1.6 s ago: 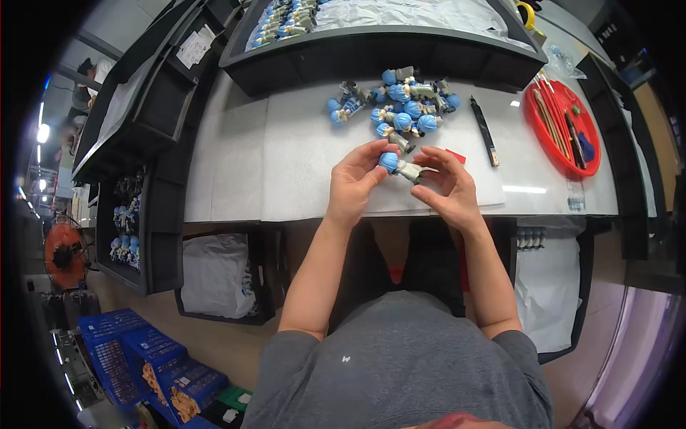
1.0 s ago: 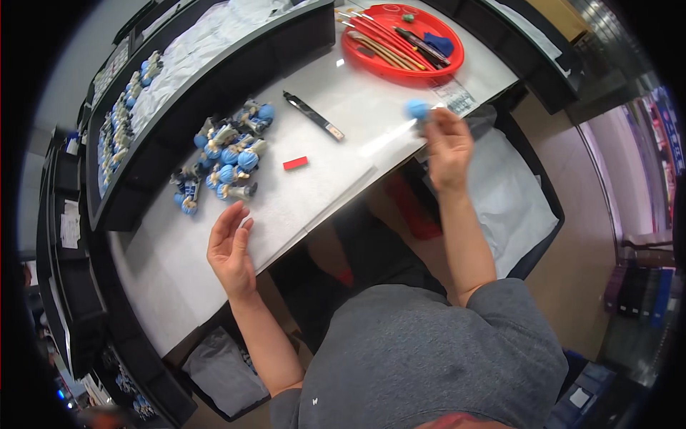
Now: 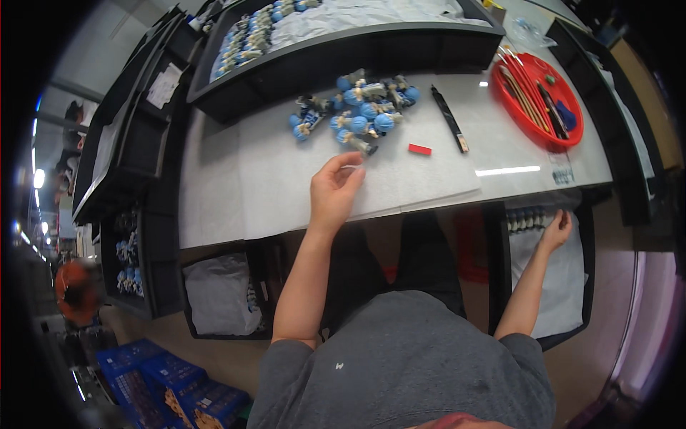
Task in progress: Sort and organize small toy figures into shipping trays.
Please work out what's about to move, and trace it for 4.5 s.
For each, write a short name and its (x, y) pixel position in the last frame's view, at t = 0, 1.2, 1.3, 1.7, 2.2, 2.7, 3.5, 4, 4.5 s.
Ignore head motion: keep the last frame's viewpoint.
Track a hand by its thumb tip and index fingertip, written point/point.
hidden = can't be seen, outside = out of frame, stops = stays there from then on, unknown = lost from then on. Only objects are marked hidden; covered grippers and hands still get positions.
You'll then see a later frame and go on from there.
blue-haired toy figure: (356, 142) (365, 172) (365, 171) (364, 167) (361, 169) (409, 160) (551, 219) stops
left hand: (361, 171)/(360, 155) (350, 170)/(349, 147) (350, 170)/(349, 147) (353, 169)/(352, 149) (350, 173)/(349, 150) (348, 174)/(346, 151) (345, 176)/(343, 154) (358, 172)/(357, 159) (308, 139)/(294, 130)
right hand: (560, 211)/(564, 212) (392, 171)/(379, 159) (392, 173)/(380, 158) (384, 191)/(386, 150) (384, 180)/(383, 150) (427, 172)/(425, 153) (549, 220)/(554, 219) (561, 207)/(569, 211) (532, 184)/(541, 170)

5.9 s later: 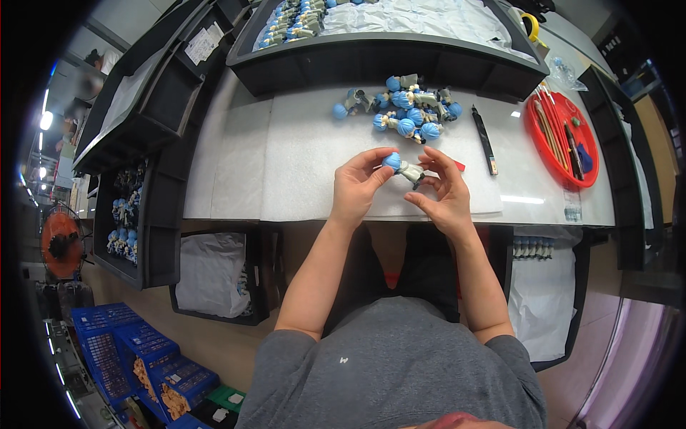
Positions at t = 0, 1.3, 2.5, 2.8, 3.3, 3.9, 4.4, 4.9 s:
blue-haired toy figure: (403, 168) (563, 252) (554, 249) stops
blue-haired toy figure: (349, 106) (349, 106) (349, 106) (343, 109) (398, 167) stops
left hand: (391, 169)/(392, 149) (375, 170)/(378, 151) (386, 142)/(383, 124) (342, 124)/(331, 103) (386, 159)/(383, 159) (382, 162)/(384, 160) (379, 163)/(386, 149) (385, 173)/(387, 152)
right hand: (407, 199)/(428, 149) (561, 253)/(566, 253) (485, 207)/(498, 184) (415, 202)/(415, 181) (410, 184)/(412, 157) (418, 180)/(408, 165) (418, 182)/(415, 158) (403, 195)/(415, 155)

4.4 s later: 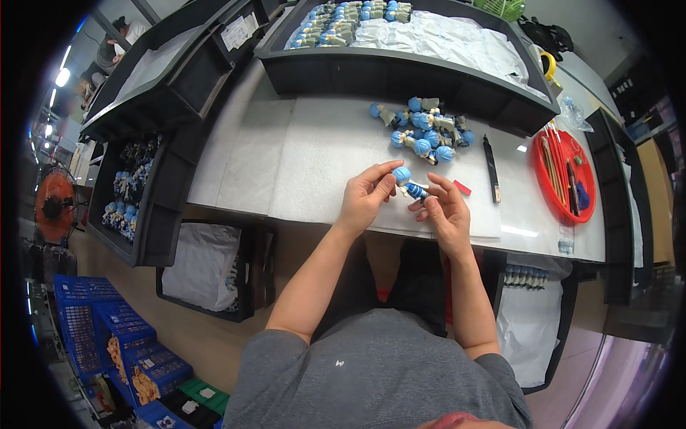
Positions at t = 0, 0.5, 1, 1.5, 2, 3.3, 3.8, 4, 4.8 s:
blue-haired toy figure: (412, 186) (408, 187) (436, 184) (563, 287) (541, 281) (548, 280) stops
left hand: (394, 177)/(401, 165) (398, 188)/(402, 168) (381, 182)/(385, 163) (383, 181)/(387, 164) (380, 182)/(382, 167) (394, 172)/(399, 160) (399, 180)/(403, 166) (398, 182)/(407, 167) (396, 192)/(400, 165)
right hand: (428, 200)/(427, 177) (411, 211)/(427, 174) (454, 198)/(459, 181) (564, 291)/(567, 292) (543, 278)/(547, 282) (426, 202)/(425, 186) (426, 201)/(425, 182) (422, 207)/(423, 182) (422, 206)/(427, 182)

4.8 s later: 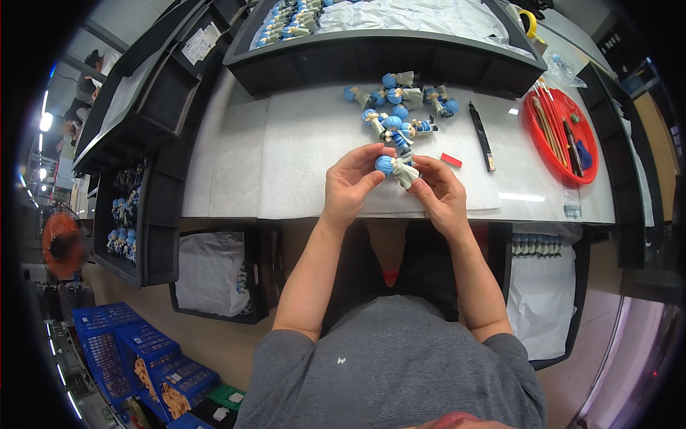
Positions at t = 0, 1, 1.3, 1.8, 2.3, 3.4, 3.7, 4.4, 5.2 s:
blue-haired toy figure: (396, 169) (569, 254) (563, 252) (563, 253) hidden (565, 248) stops
left hand: (383, 174)/(382, 145) (359, 163)/(362, 146) (360, 163)/(363, 146) (366, 164)/(368, 146) (388, 169)/(386, 150) (383, 154)/(392, 153) (383, 156)/(393, 150) (388, 163)/(390, 146) (382, 170)/(386, 145)
right hand: (412, 185)/(415, 159) (568, 258)/(571, 260) (562, 252)/(565, 253) (562, 252)/(566, 248) (583, 232)/(594, 233) (402, 193)/(404, 159) (398, 197)/(405, 154) (412, 187)/(413, 151) (416, 177)/(416, 149)

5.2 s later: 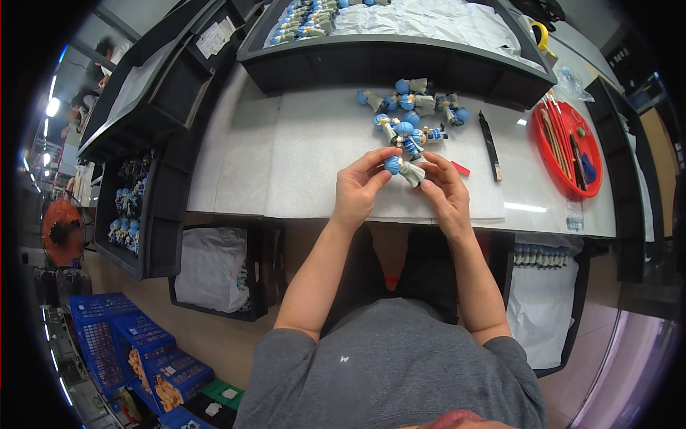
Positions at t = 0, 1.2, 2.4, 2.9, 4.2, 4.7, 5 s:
blue-haired toy figure: (404, 169) (567, 263) (571, 259) stops
blue-haired toy figure: (409, 145) (409, 145) (412, 144) (408, 163) (399, 167) (516, 168) (599, 250)
left hand: (391, 174)/(395, 150) (376, 173)/(379, 155) (397, 170)/(402, 160) (388, 156)/(394, 143) (386, 166)/(383, 140) (378, 172)/(379, 148) (373, 170)/(373, 148)
right hand: (424, 183)/(425, 155) (566, 263)/(570, 264) (421, 164)/(423, 143) (423, 180)/(420, 167) (409, 191)/(421, 151) (516, 184)/(524, 168) (593, 256)/(597, 255)

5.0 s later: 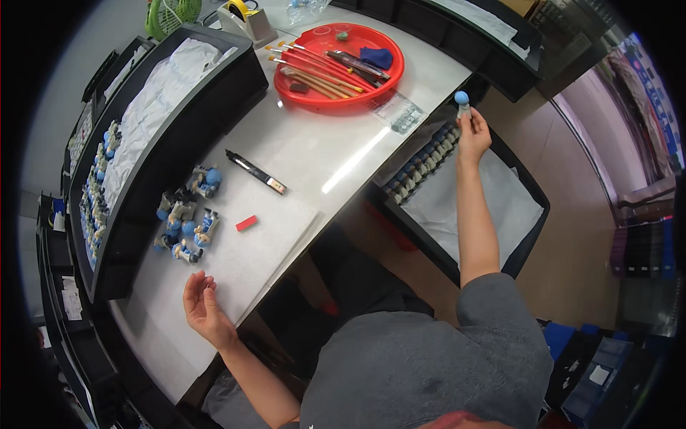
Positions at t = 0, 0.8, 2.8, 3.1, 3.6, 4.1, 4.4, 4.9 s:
blue-haired toy figure: (463, 105) (456, 132) stops
right hand: (465, 114)/(469, 109) (461, 130)/(462, 125) (428, 156)/(431, 148) (435, 143)/(441, 133) (446, 124)/(460, 115) (484, 196)/(501, 184) (500, 242)/(520, 251) (505, 201)/(505, 202)

